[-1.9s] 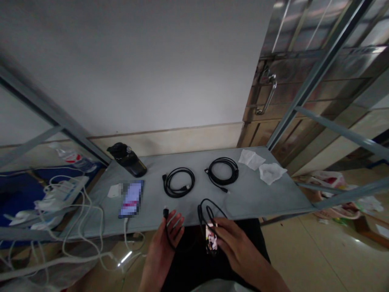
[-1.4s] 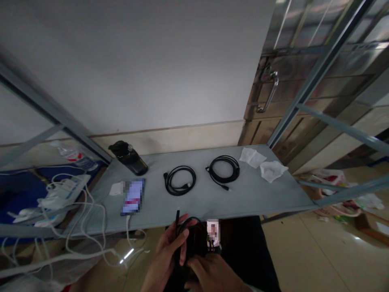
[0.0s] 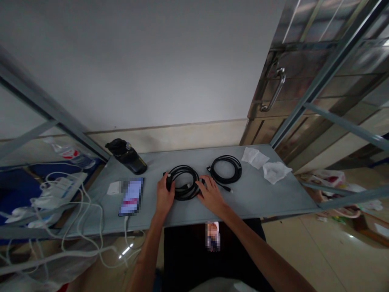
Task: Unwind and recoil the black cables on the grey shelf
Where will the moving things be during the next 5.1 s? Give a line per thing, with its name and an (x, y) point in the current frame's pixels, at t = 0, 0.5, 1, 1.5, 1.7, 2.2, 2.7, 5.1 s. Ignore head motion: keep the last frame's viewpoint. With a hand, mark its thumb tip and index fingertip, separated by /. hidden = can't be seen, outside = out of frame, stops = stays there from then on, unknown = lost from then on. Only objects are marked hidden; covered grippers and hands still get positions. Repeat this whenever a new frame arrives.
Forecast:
black cable: (226, 169) (226, 169) (227, 168) (230, 167) (231, 168) (232, 168) (260, 167) (217, 206)
left hand: (174, 182)/(169, 172) (181, 186)/(178, 176) (189, 193)/(189, 185) (187, 192)/(186, 183) (186, 192)/(186, 183) (187, 192)/(185, 183) (200, 205)/(196, 192) (166, 214)/(166, 209)
right hand: (200, 192)/(196, 183) (200, 187)/(196, 182) (219, 182)/(218, 175) (224, 181)/(223, 181) (226, 180)/(224, 180) (228, 179)/(229, 183) (267, 179)/(259, 187) (266, 210)/(255, 204)

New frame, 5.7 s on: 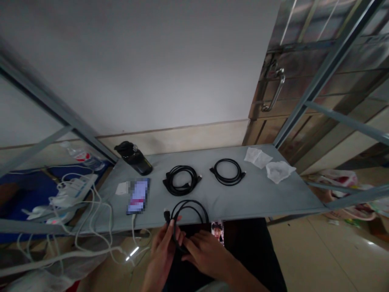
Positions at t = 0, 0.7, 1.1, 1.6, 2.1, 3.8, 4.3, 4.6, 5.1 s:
black cable: (189, 219) (183, 180) stops
black cable: (227, 172) (227, 172) (227, 172) (227, 172) (227, 172) (221, 174) (230, 182) (230, 180) (219, 200)
left hand: (173, 221)/(178, 219) (175, 182)/(169, 175) (173, 183)/(166, 176) (172, 183)/(163, 175) (173, 182)/(170, 177) (214, 182)/(214, 185) (171, 199)/(172, 192) (119, 208)/(122, 205) (199, 208)/(200, 204)
right hand: (181, 261)/(180, 239) (193, 192)/(188, 188) (194, 191)/(189, 189) (195, 191)/(188, 188) (195, 186)/(188, 181) (221, 187)/(219, 186) unknown

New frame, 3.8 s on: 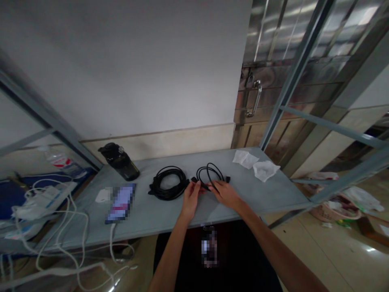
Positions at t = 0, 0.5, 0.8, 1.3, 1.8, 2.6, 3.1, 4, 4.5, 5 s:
black cable: hidden hidden hidden hidden hidden hidden (171, 182) (215, 174) stops
black cable: (210, 176) (217, 180) (217, 178) (207, 201) (197, 205) (168, 185) (172, 180) hidden hidden hidden
left hand: (201, 181)/(202, 186) (154, 197)/(156, 192) (94, 205)/(98, 203) (185, 208)/(188, 205) (179, 208)/(184, 206) (156, 184)/(155, 183) (159, 181)/(153, 178) (163, 183)/(158, 180) stops

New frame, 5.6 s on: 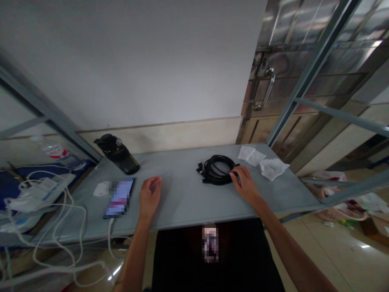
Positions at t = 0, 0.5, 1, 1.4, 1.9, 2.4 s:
right hand: (232, 175)/(230, 173) (232, 175)/(230, 174) (231, 174)/(230, 173) (224, 182)/(226, 172) (221, 185)/(225, 177) (221, 183)/(226, 175)

